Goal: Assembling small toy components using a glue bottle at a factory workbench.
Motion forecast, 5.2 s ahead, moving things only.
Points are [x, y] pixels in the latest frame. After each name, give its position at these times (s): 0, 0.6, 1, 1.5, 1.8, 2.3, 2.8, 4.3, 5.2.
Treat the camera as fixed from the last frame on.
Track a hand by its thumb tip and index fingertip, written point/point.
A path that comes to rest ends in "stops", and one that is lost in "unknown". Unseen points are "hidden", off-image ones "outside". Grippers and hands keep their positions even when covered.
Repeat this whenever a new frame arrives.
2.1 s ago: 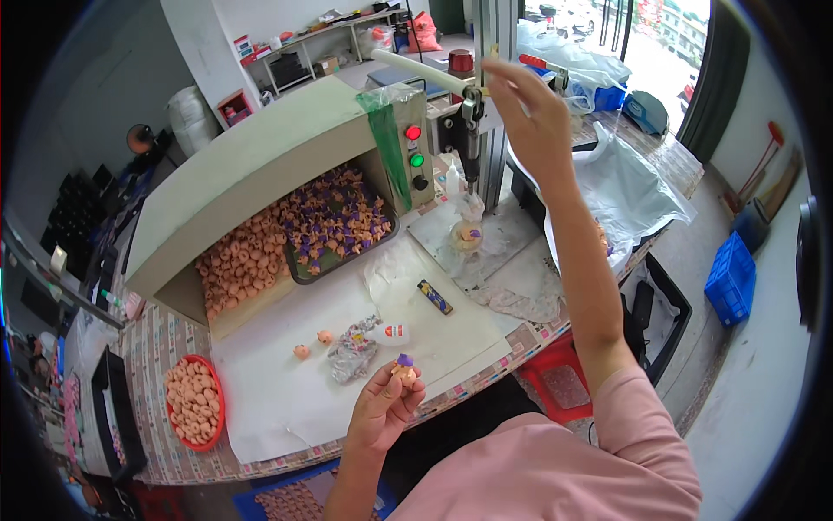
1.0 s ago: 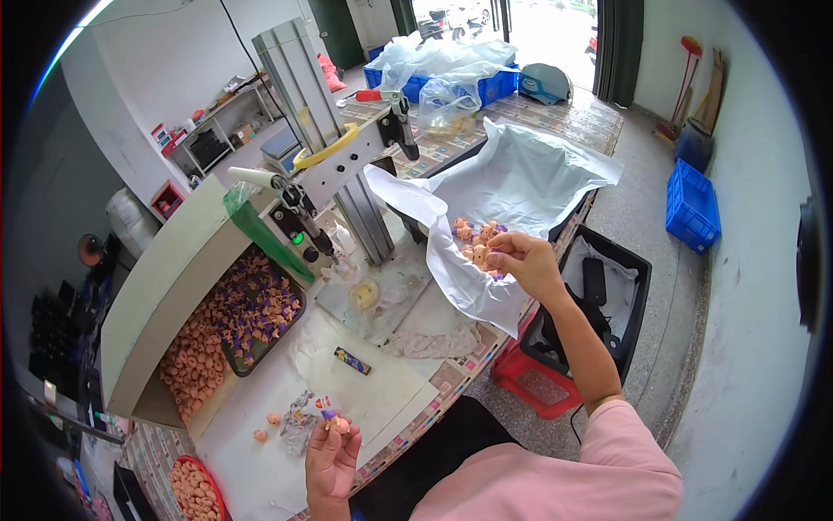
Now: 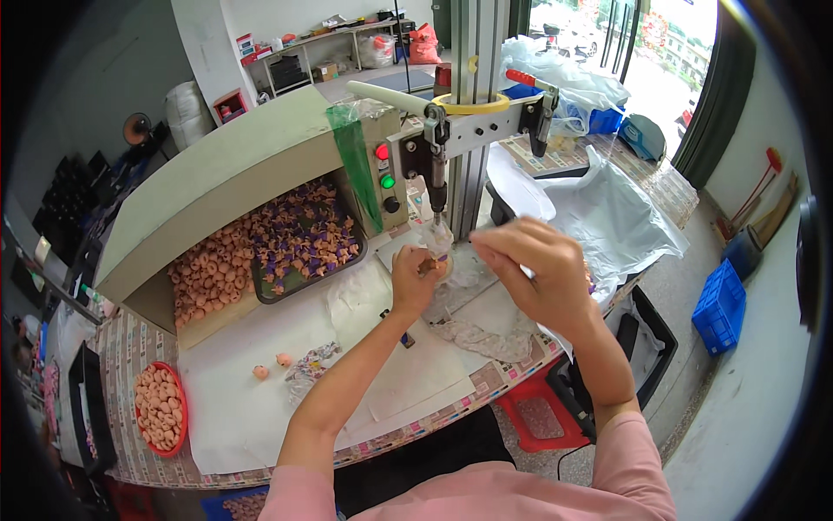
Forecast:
white glue bottle with yellow tip: [346, 366] [346, 366] [346, 366] [346, 366] [343, 359] [387, 380] [394, 399] [400, 405] [373, 376]
white press lever handle: [387, 96] [381, 58] [483, 194] [508, 203] stops
peach toy head: [284, 359] [284, 359] [284, 359] [284, 359] [270, 351] [314, 402] [349, 402] [352, 403] [345, 407]
peach toy head: [262, 373] [262, 373] [262, 373] [281, 396] [294, 411] [320, 437] [350, 434] [352, 439] [344, 442]
left hand: [444, 266]/[430, 265] [434, 272]/[424, 257] [409, 293]/[400, 268] [267, 373]/[259, 351] [262, 362]/[258, 354] [277, 408]/[290, 396] [311, 407]/[323, 392] [327, 412]/[324, 394] [310, 414]/[319, 398]
right hand: [492, 249]/[483, 236] [397, 84]/[414, 61] [552, 284]/[530, 252] [377, 342]/[373, 324] [331, 370]/[326, 349] [347, 399]/[353, 377] [345, 417]/[359, 390] [359, 415]/[365, 394] [344, 389]/[351, 371]

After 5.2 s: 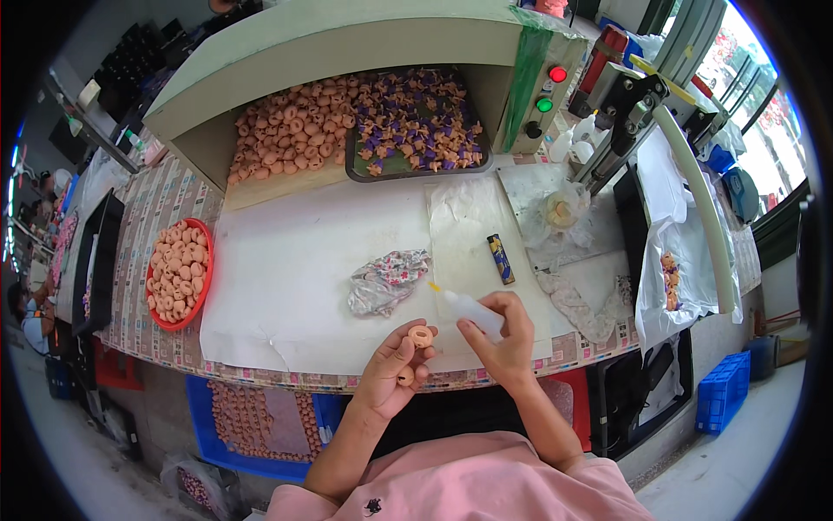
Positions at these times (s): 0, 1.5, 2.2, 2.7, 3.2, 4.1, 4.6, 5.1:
white glue bottle with yellow tip: [475, 313] [437, 278] stops
white press lever handle: [705, 202] [705, 202] [705, 202] [705, 202] [705, 202] [633, 23] [608, 35] [608, 35]
assembled peach and purple toy figure: hidden hidden hidden hidden hidden [594, 217] [589, 218] [703, 280]
peach toy head: [420, 336] [401, 330] [445, 356] [429, 365] [444, 366] [470, 364] [466, 343] [557, 246]
peach toy head: [405, 376] [381, 373] hidden hidden hidden hidden hidden hidden
purple toy body: hidden [420, 321] [466, 350] [449, 365] [465, 367] [473, 345] [459, 324] [555, 231]
left hand: [406, 341]/[419, 323] [390, 341]/[399, 317] [433, 361]/[442, 345] [423, 370]/[428, 356] [442, 368]/[443, 355] [461, 363]/[470, 349] [457, 347]/[466, 330] [562, 248]/[555, 243]
right hand: [463, 322]/[481, 303] [426, 329]/[418, 303] [469, 364]/[462, 339] [456, 375]/[448, 356] [464, 372]/[463, 355] [708, 56]/[697, 39] [596, 226]/[603, 211] [699, 287]/[701, 277]

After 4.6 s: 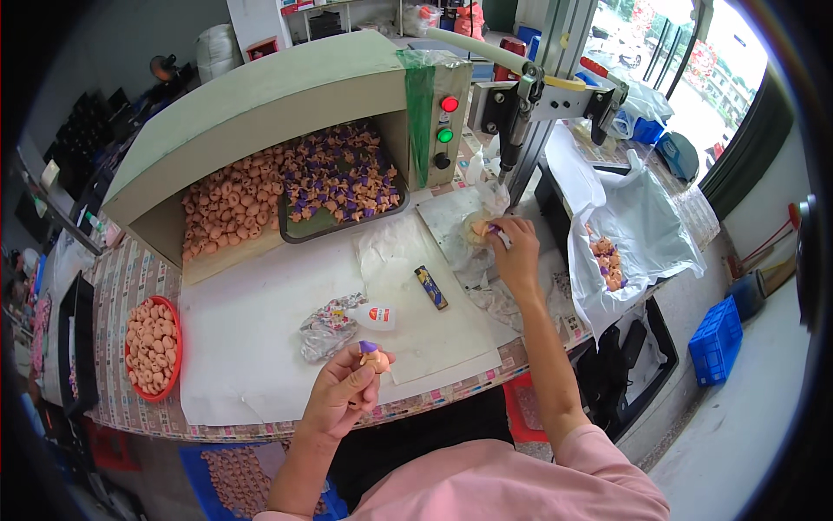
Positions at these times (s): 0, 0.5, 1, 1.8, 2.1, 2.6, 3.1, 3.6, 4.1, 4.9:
white glue bottle with yellow tip: [374, 317] [374, 317] [374, 317] [374, 317] [374, 317] [374, 317] [408, 327] [446, 358] [436, 369] [437, 371]
white press lever handle: [475, 47] [475, 47] [475, 47] [632, 81] [602, 193] [597, 178] stops
assembled peach and purple toy figure: [484, 228] [620, 250] hidden hidden hidden hidden hidden hidden hidden hidden
peach toy head: [377, 362] [454, 262] [496, 229] [496, 234] hidden hidden hidden hidden hidden hidden
peach toy head: hidden hidden hidden hidden hidden [366, 350] [332, 373] [363, 367] stops
purple toy body: [368, 348] [448, 248] [483, 225] [484, 228] hidden hidden hidden hidden hidden hidden
left hand: [370, 367]/[377, 351] [457, 263]/[453, 259] [500, 229]/[488, 219] [500, 235]/[488, 216] [472, 243]/[466, 227] [345, 345]/[366, 333] [325, 378]/[331, 358] [354, 374]/[366, 354] stops
right hand: [498, 233]/[501, 217] [623, 258]/[624, 247] [572, 274]/[571, 263] [663, 47]/[643, 23] [642, 258]/[634, 218] [393, 311]/[391, 288] [381, 348]/[384, 323] [408, 375]/[425, 346] [399, 377]/[414, 352] [401, 379]/[416, 356]

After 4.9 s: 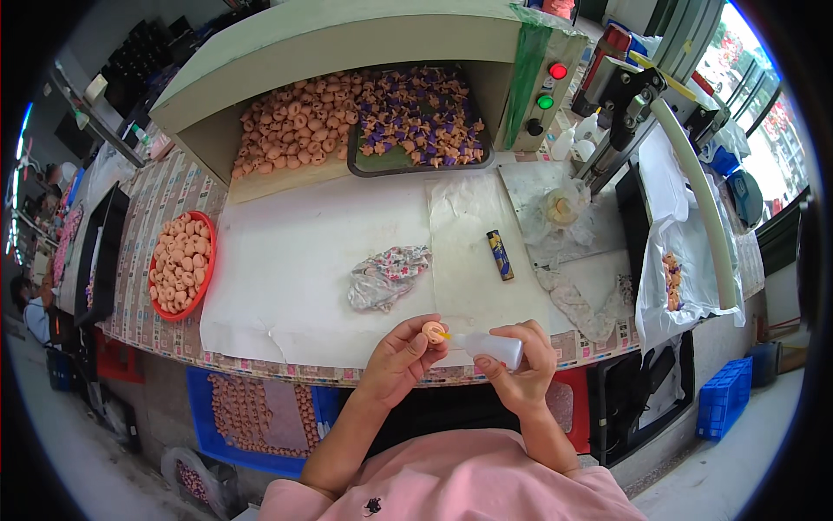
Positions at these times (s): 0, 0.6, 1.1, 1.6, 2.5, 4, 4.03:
white glue bottle with yellow tip: [492, 349] [502, 354] [501, 358] [503, 352] [502, 331] [432, 275] [432, 275]
peach toy head: [433, 332] [434, 332] [436, 333] [436, 332] [427, 333] [391, 299] [400, 301]
left hand: [421, 335]/[435, 318] [425, 342]/[434, 319] [427, 345]/[434, 319] [426, 341]/[435, 317] [412, 332]/[433, 319] [378, 306]/[392, 282] [386, 307]/[400, 283]
right hand: [475, 356]/[497, 333] [487, 360]/[508, 339] [485, 363]/[506, 342] [486, 358]/[508, 337] [482, 338]/[503, 320] [418, 295]/[413, 274] [424, 297]/[419, 278]

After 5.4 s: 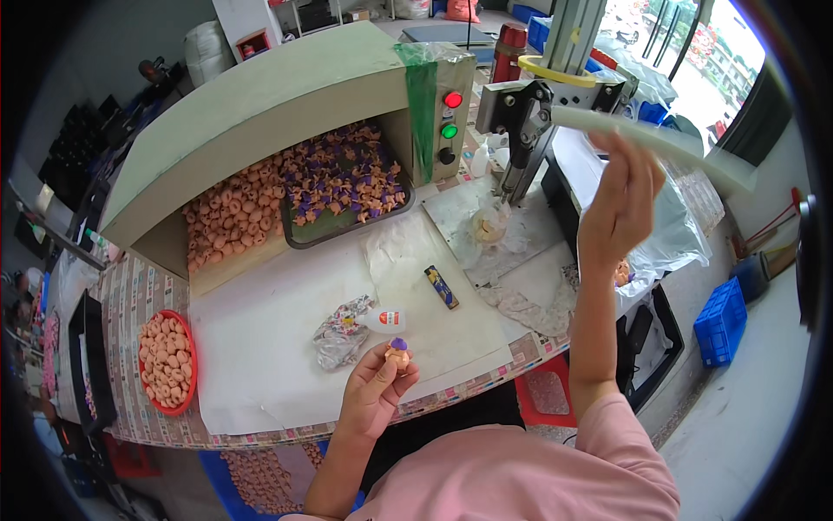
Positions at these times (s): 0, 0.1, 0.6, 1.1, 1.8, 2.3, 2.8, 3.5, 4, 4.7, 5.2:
white press lever handle: [651, 141] [598, 37] [485, 45] [485, 45] [485, 45] [660, 122] [608, 191] stops
peach toy head: hidden hidden [496, 222] [640, 234] hidden hidden hidden hidden hidden hidden hidden
peach toy head: [398, 358] [414, 360] [382, 352] [451, 273] [509, 226] [498, 228] hidden hidden hidden hidden hidden
purple toy body: hidden hidden [512, 224] [648, 236] hidden hidden hidden hidden hidden hidden hidden
purple toy body: [398, 344] [414, 344] [371, 339] [443, 259] [499, 225] [489, 224] hidden hidden hidden hidden hidden
left hand: [392, 361]/[399, 346] [404, 361]/[412, 346] [374, 357]/[377, 341] [451, 271]/[450, 262] [505, 233]/[502, 219] [498, 231]/[494, 214] [325, 213]/[315, 193] [226, 181]/[207, 169] [210, 194]/[204, 187] [290, 318]/[290, 305] [257, 346]/[269, 331]
right hand: [604, 155]/[603, 131] [609, 77]/[603, 53] [519, 229]/[521, 218] [640, 230]/[646, 220] [585, 126]/[591, 106] [741, 113]/[708, 89] [574, 313]/[582, 270] [437, 366]/[429, 338] [415, 389]/[404, 369] [416, 370]/[405, 357] [380, 341]/[373, 317]

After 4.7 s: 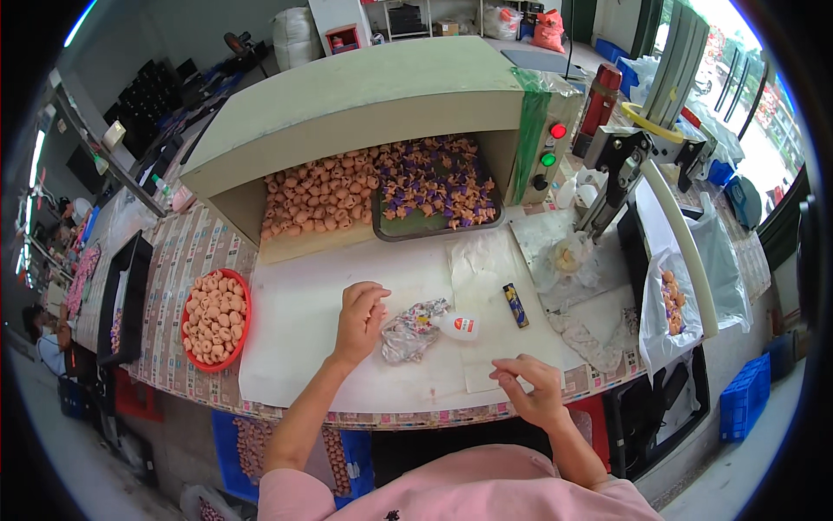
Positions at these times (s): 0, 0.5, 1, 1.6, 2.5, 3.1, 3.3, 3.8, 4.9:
white glue bottle with yellow tip: [458, 326] [459, 334] [510, 377] [505, 385] [513, 393] [516, 391] [516, 392] [508, 371] [489, 391]
peach toy head: hidden [361, 331] [440, 372] [453, 372] [454, 374] [455, 375] [455, 375] [446, 375] [419, 378]
left hand: [383, 307]/[386, 295] [349, 327]/[364, 315] [434, 377]/[440, 359] [449, 380]/[451, 362] [454, 386]/[451, 364] [457, 388]/[452, 365] [456, 386]/[452, 364] [441, 384]/[444, 364] [418, 388]/[415, 369]
right hand: [503, 376]/[498, 362] [467, 346]/[466, 322] [490, 389]/[504, 370] [491, 394]/[506, 373] [497, 399]/[514, 379] [499, 399]/[516, 379] [500, 397]/[516, 377] [494, 377]/[507, 363] [470, 399]/[477, 379]

